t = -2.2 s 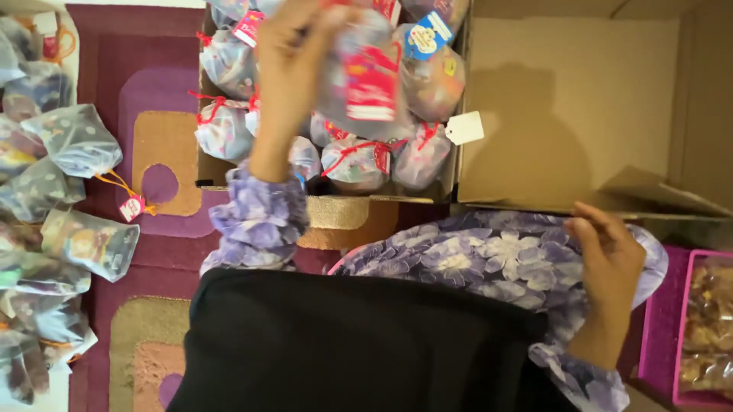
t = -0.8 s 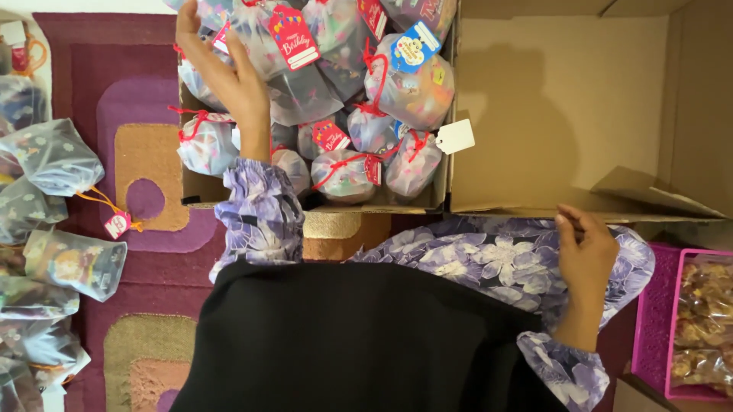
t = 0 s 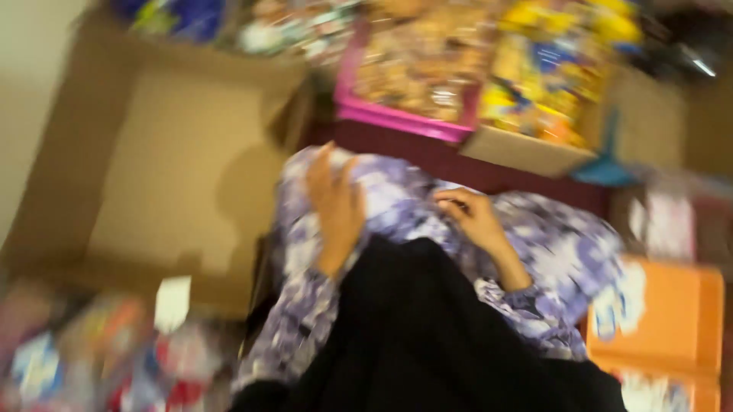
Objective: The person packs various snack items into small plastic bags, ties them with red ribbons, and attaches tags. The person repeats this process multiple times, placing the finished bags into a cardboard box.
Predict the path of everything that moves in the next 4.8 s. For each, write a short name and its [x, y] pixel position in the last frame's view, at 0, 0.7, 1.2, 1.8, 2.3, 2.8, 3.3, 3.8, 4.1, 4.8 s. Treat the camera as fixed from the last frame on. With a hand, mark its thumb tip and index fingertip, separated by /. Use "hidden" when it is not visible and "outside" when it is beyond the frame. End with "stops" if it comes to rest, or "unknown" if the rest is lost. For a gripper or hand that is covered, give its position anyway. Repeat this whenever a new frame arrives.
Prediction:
translucent pink-patterned drawstring bag: hidden [668, 220] [668, 220] [666, 223] [667, 227] [725, 214] [532, 205] [512, 209] [516, 210] [496, 183]
left hand: [355, 182]/[356, 158] [389, 187]/[390, 184] [403, 183]/[401, 185] [411, 181]/[409, 185] [413, 187]/[408, 190] [454, 200]/[463, 193] [493, 214]/[500, 213] [466, 209]/[488, 191] [468, 225]/[490, 185] [478, 213]/[497, 202]
right hand: [440, 203]/[434, 197] [678, 232]/[681, 227] [675, 241]/[669, 243] [663, 239]/[680, 238] [636, 246]/[637, 247] [661, 238]/[671, 227] [519, 223]/[512, 220] [525, 213]/[517, 195] [525, 221]/[523, 193] [474, 201]/[475, 193]

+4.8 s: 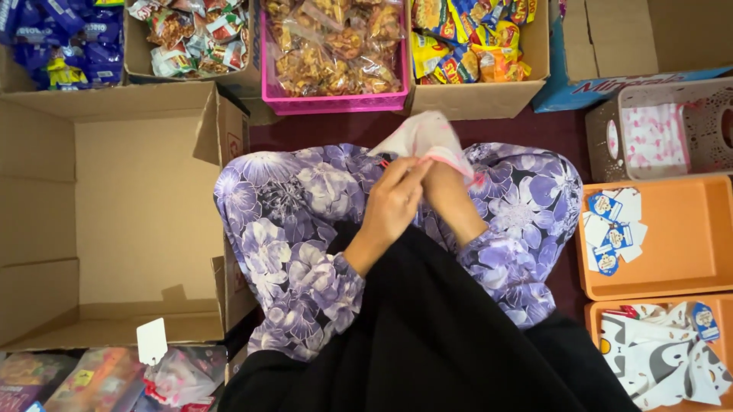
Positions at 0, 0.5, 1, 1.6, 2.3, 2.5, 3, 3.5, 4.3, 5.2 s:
translucent pink-patterned drawstring bag: [425, 142] [502, 145] [591, 0] outside [504, 111] [481, 123] [349, 141] [384, 117] [358, 146] [388, 137]
purple and black Twisko snack packet: outside outside outside outside [691, 41] [523, 148] [430, 158] [422, 155] [412, 165] [396, 146]
left hand: [418, 177]/[432, 161] [452, 156]/[476, 129] [555, 2]/outside outside [470, 112]/[495, 71] [445, 146]/[462, 102] [393, 172]/[400, 127] [395, 182]/[409, 160] [399, 183]/[423, 160] [404, 195]/[429, 175]
right hand: [426, 165]/[428, 155] [470, 148]/[459, 150] outside outside [693, 74]/outside [549, 164]/[591, 142] [463, 177]/[457, 170] [433, 173]/[424, 175] [406, 194]/[399, 195] [418, 187]/[414, 187]

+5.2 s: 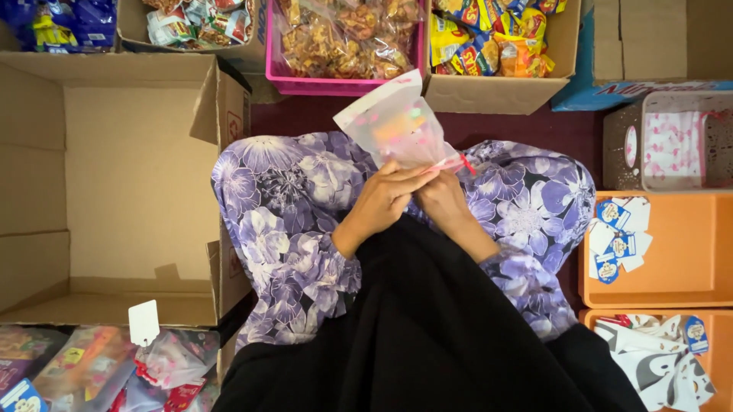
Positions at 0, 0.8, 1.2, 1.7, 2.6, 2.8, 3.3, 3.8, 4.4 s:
translucent pink-patterned drawstring bag: [396, 126] [409, 157] [435, 154] [475, 63] [484, 67] [458, 105] [392, 149] [386, 150] [396, 154]
purple and black Twisko snack packet: [403, 135] [411, 165] [427, 133] [465, 52] [475, 58] [452, 97] [417, 147] [372, 147] hidden
yellow and blue snack packet: hidden hidden hidden [537, 11] [513, 31] [557, 35] [443, 182] [417, 155] [411, 154]
left hand: [409, 190]/[437, 172] [400, 186]/[413, 179] [405, 174]/[423, 143] [432, 82]/[445, 26] [448, 91]/[458, 32] [424, 127]/[435, 72] [407, 181]/[409, 135] [408, 202]/[434, 169] [404, 195]/[430, 171]
right hand: [423, 180]/[419, 179] [398, 184]/[400, 180] [413, 180]/[406, 170] [553, 27]/[548, 10] [518, 28]/[530, 19] [564, 41]/[572, 27] [448, 179]/[446, 177] [420, 169]/[427, 163] [414, 164]/[421, 153]

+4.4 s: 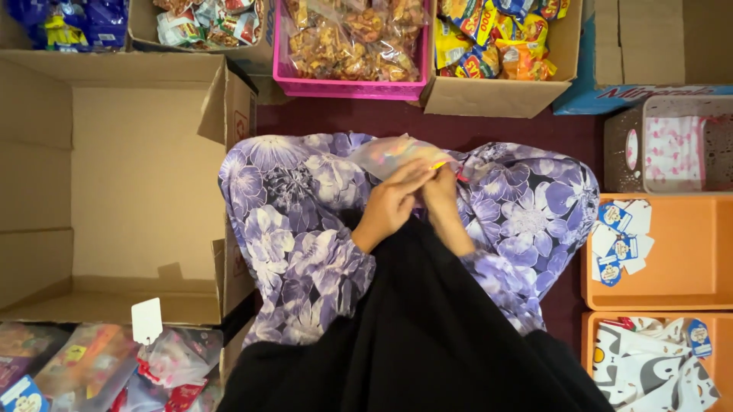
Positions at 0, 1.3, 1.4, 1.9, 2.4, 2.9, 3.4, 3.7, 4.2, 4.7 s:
translucent pink-patterned drawstring bag: [401, 157] [374, 146] [375, 145] [341, 122] [285, 52] [308, 60] [388, 153] [413, 165] [427, 155] [405, 147]
purple and black Twisko snack packet: hidden [367, 148] [368, 147] [336, 127] hidden hidden hidden hidden hidden hidden
yellow and blue snack packet: [415, 158] [377, 134] [378, 131] [343, 114] [291, 41] [310, 50] [359, 89] [385, 110] [424, 141] [403, 140]
small white, red and green snack packet: hidden hidden hidden hidden outside outside [383, 126] [416, 157] [428, 159] [398, 154]
left hand: [409, 197]/[436, 173] [343, 162]/[362, 130] [345, 162]/[363, 132] [287, 119]/[294, 88] [244, 24]/outside outside [365, 133]/[363, 121] [401, 164]/[399, 150] [401, 159]/[419, 132] [385, 160]/[401, 122]
right hand: [418, 168]/[425, 157] [399, 138]/[390, 135] [401, 135]/[396, 130] [364, 104]/[349, 90] [317, 27]/[309, 9] [337, 43]/[327, 22] [409, 130]/[403, 111] [432, 173]/[434, 140] [448, 169]/[453, 156] [407, 161]/[403, 161]

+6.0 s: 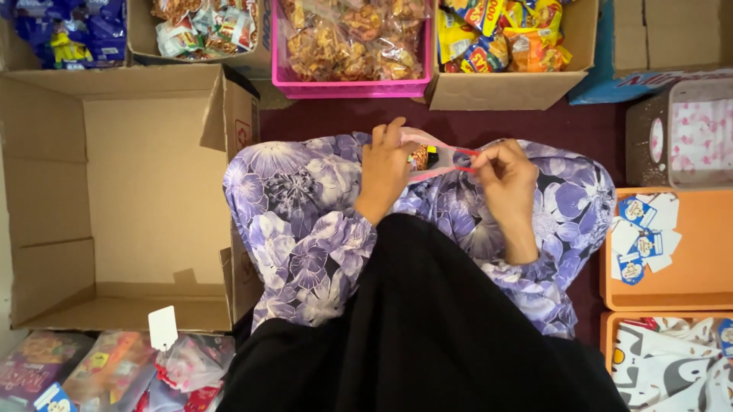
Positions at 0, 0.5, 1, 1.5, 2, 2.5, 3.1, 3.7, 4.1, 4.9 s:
translucent pink-patterned drawstring bag: [426, 157] [424, 150] [435, 136] [429, 130] [389, 140] [187, 32] outside [162, 0] [291, 51] [423, 152]
yellow and blue snack packet: [431, 154] hidden hidden hidden [403, 133] [199, 4] outside outside [308, 32] hidden
small white, red and green snack packet: [417, 158] [423, 149] [411, 146] [397, 143] [381, 140] [177, 16] outside outside [281, 38] [380, 110]
blue Goriorio cookie packet: hidden hidden hidden hidden hidden hidden [109, 6] [98, 27] outside [446, 148]
left hand: [409, 168]/[417, 149] [412, 156]/[414, 143] [403, 160]/[419, 129] [395, 162]/[412, 131] [355, 158]/[371, 122] [63, 76]/[60, 53] outside/[98, 5] [97, 55]/[60, 16] [113, 35]/[87, 4] [417, 148]/[421, 141]
right hand: [473, 156]/[475, 166] [437, 143]/[428, 140] [416, 151]/[408, 149] [402, 136]/[401, 132] [420, 127]/[414, 121] outside outside outside [314, 14]/outside [448, 153]/[449, 142]

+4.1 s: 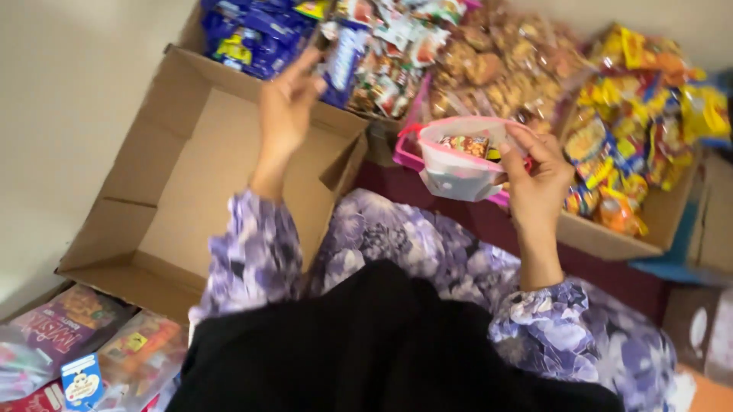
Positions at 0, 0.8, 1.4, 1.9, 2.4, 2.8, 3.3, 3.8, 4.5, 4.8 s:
translucent pink-patterned drawstring bag: [467, 158] [520, 271] [528, 273] [530, 261] [528, 255] [528, 261] [527, 260] [532, 243] [519, 251] [529, 264]
small white, red and green snack packet: [464, 145] [501, 223] [523, 268] hidden hidden hidden hidden hidden hidden hidden
blue Goriorio cookie packet: [344, 59] [541, 275] [588, 313] [522, 272] [517, 265] [521, 270] [527, 259] [527, 234] hidden hidden
left hand: [323, 82]/[316, 52] [521, 268]/[526, 263] [492, 273]/[518, 257] [504, 280]/[532, 253] [504, 268]/[529, 252] [507, 270]/[533, 257] [495, 262]/[514, 249] [488, 248]/[497, 246] [429, 207]/[433, 205] [482, 239]/[476, 242]
right hand: [505, 144]/[509, 125] [538, 279]/[541, 269] [583, 308]/[591, 297] [544, 266]/[532, 268] [529, 256]/[529, 250] [527, 278]/[529, 259] [543, 265]/[544, 259] [577, 243]/[586, 219] [620, 275]/[619, 278] [605, 303]/[605, 300]

